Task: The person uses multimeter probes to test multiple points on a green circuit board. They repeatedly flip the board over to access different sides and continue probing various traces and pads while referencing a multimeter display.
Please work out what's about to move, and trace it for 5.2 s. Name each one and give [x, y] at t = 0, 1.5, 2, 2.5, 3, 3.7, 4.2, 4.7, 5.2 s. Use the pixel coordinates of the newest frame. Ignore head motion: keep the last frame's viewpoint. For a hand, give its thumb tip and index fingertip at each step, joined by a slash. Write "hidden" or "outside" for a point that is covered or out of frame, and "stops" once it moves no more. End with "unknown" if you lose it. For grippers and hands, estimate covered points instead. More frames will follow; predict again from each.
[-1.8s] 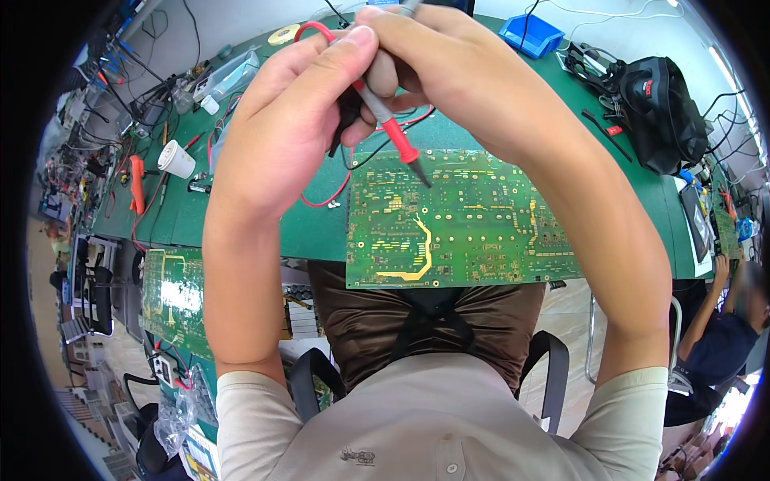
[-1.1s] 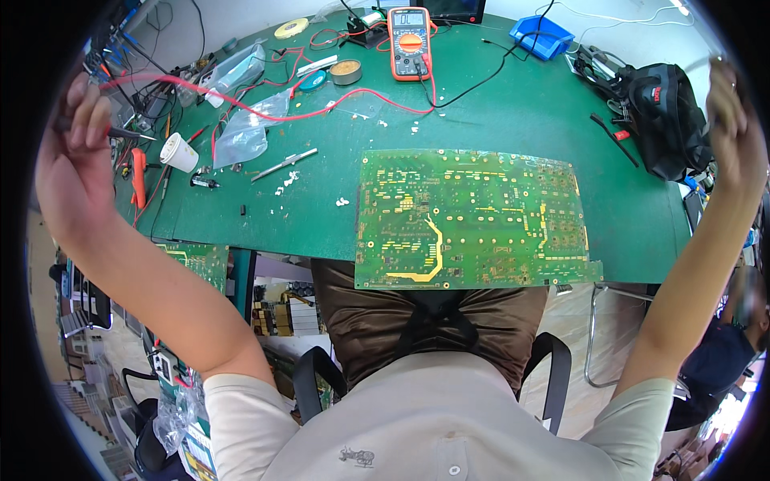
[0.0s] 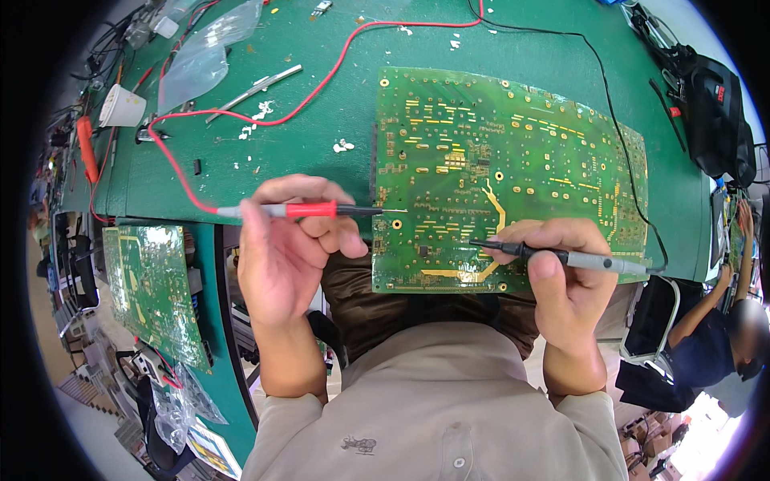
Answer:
red and gray multimeter probe: [295, 210] [312, 273] [315, 274] [316, 274] [323, 307] [319, 304] [325, 317] [330, 308] [332, 299]
black and gray multimeter probe: [556, 257] [520, 314] [522, 315] [523, 312] [522, 312] [513, 310] [502, 332] [483, 336] [473, 322]
left hand: [228, 207]/[300, 180] [347, 284]/[355, 261] [354, 281]/[360, 260] [358, 283]/[362, 260] [380, 299]/[373, 277] [369, 298]/[371, 274] [379, 305]/[377, 286] [371, 288]/[375, 277] [376, 285]/[376, 271]
right hand: [536, 263]/[530, 234] [487, 327]/[495, 283] [493, 326]/[497, 286] [492, 327]/[498, 284] [492, 323]/[495, 286] [494, 324]/[490, 281] [454, 323]/[469, 296] [436, 318]/[448, 299] [443, 302]/[449, 289]

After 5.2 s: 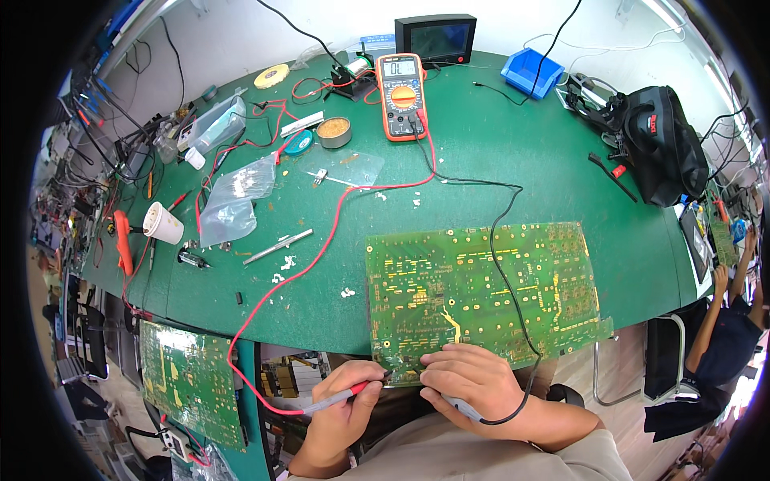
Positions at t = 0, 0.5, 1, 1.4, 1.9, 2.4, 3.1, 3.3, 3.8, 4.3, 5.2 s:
red and gray multimeter probe: [349, 393] [348, 403] [344, 386] [341, 382] [336, 377] [337, 377] [352, 392] [352, 391] [357, 401] [358, 402] [364, 416]
black and gray multimeter probe: [448, 399] [458, 400] [473, 387] [475, 384] [469, 381] [467, 380] [458, 341] [459, 341] [461, 345] [456, 346] [455, 349]
left hand: [379, 383]/[379, 374] [376, 381]/[377, 373] [377, 378]/[375, 367] [373, 377]/[373, 364] [363, 373]/[368, 360] [365, 374]/[370, 360] [387, 382]/[385, 370] [386, 381]/[383, 369] [393, 387]/[391, 375] [389, 385]/[389, 375] [393, 395]/[394, 383]
right hand: [425, 389]/[425, 378] [436, 382]/[434, 374] [443, 388]/[441, 372] [446, 386]/[442, 369] [441, 387]/[437, 369] [437, 384]/[436, 366] [430, 346]/[429, 346] [430, 348]/[431, 345] [429, 354]/[434, 350] stops

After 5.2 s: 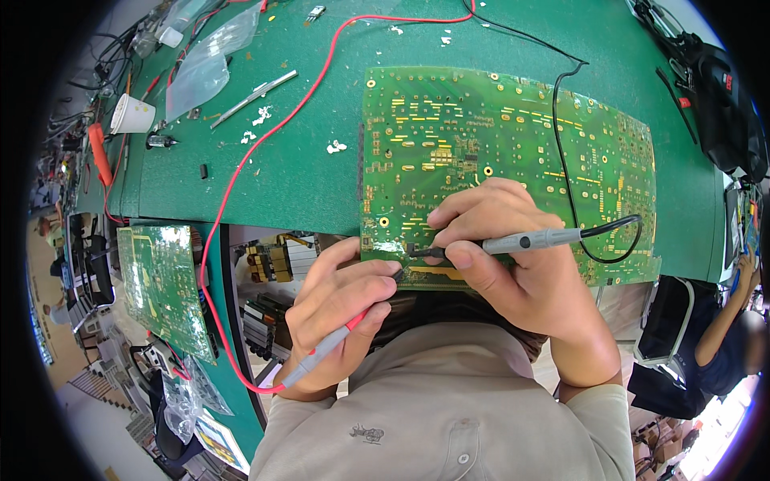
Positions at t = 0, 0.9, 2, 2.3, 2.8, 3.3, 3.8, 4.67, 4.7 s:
red and gray multimeter probe: [345, 331] [345, 320] [349, 333] [356, 332] [352, 331] [355, 338] [377, 341] [390, 352] [389, 351]
black and gray multimeter probe: [487, 247] [461, 245] [517, 228] [519, 232] [519, 237] [520, 257] [520, 247] stops
left hand: [388, 301]/[390, 284] [383, 290]/[386, 279] [392, 306]/[388, 288] [397, 308]/[398, 288] [393, 307]/[393, 288] [401, 311]/[400, 290] [415, 305]/[414, 283] [421, 308]/[422, 288] [420, 308]/[422, 288]
right hand: [443, 256]/[451, 247] [430, 255]/[435, 245] [476, 232]/[473, 236] [479, 236]/[471, 232] [475, 246]/[474, 235] [470, 269]/[468, 244] [467, 253]/[474, 248] [473, 255]/[469, 247] [476, 255]/[468, 246]

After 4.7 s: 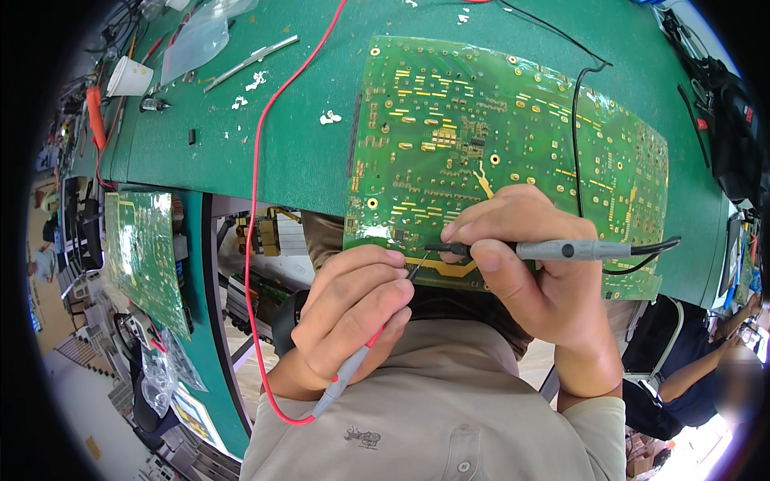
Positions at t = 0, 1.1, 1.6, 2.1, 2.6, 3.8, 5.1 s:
red and gray multimeter probe: [366, 346] [357, 326] [354, 333] [354, 338] [355, 340] [375, 342] [378, 331]
black and gray multimeter probe: [520, 250] [494, 247] [541, 247] [544, 252] [545, 255] [543, 259] [504, 248]
left hand: [404, 303]/[407, 283] [397, 287]/[399, 272] [404, 302]/[401, 283] [406, 306]/[401, 283] [405, 309]/[400, 285] [418, 307]/[420, 284] [416, 296]/[424, 280]
right hand: [471, 253]/[462, 242] [458, 249]/[458, 238] [504, 240]/[492, 237] [488, 246]/[492, 242] [489, 249]/[494, 245] [494, 254]/[486, 242] [466, 252]/[491, 253]

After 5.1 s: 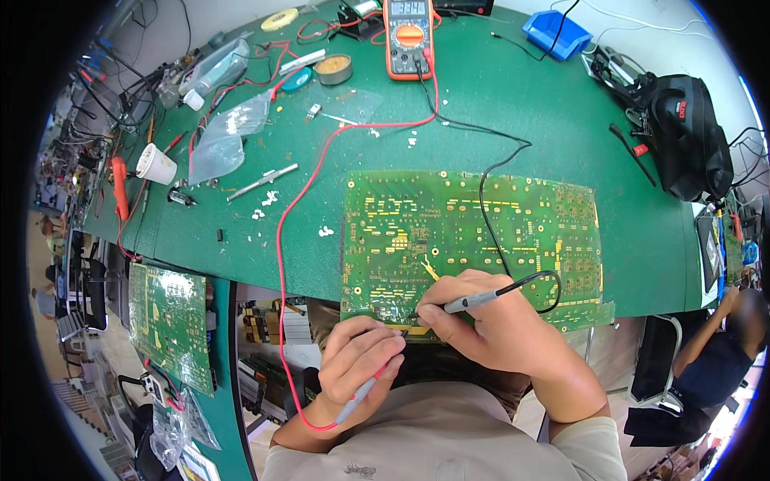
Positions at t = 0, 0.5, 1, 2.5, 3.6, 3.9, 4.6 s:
red and gray multimeter probe: [372, 379] [374, 376] [351, 376] [372, 372] [381, 367] [383, 365] [358, 369]
black and gray multimeter probe: [449, 307] [456, 293] [499, 284] [476, 283] [442, 282] [468, 283] [464, 280]
left hand: [398, 354]/[401, 339] [398, 350]/[401, 334] [385, 352]/[385, 337] [403, 345]/[405, 327] [403, 338]/[408, 324] [403, 337]/[407, 322] [388, 342]/[387, 327]
right hand: [423, 313]/[440, 312] [432, 300]/[433, 305] [471, 277]/[462, 285] [440, 282]/[439, 290] [421, 285]/[433, 285] [444, 272]/[438, 286] [433, 280]/[429, 282]

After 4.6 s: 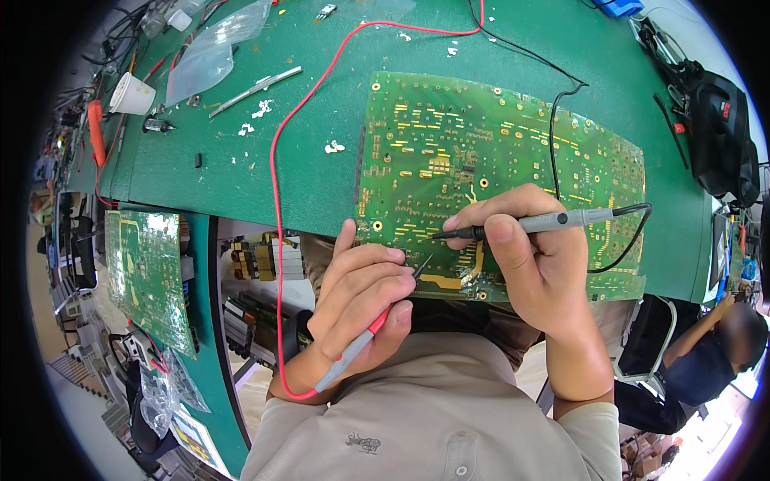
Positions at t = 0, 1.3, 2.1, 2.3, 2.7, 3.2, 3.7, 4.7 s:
red and gray multimeter probe: [369, 331] [369, 333] [372, 332] [372, 332] [386, 338] [379, 317] [391, 332] [374, 336]
black and gray multimeter probe: [521, 225] [518, 217] [502, 202] [501, 202] [500, 205] [479, 210] [485, 217] [496, 216]
right hand: [484, 220]/[470, 220] [485, 210]/[470, 219] [461, 202]/[468, 219] [461, 205]/[466, 219] [460, 210]/[465, 222] [444, 221]/[465, 219] [456, 210]/[463, 222] [454, 211]/[444, 213]

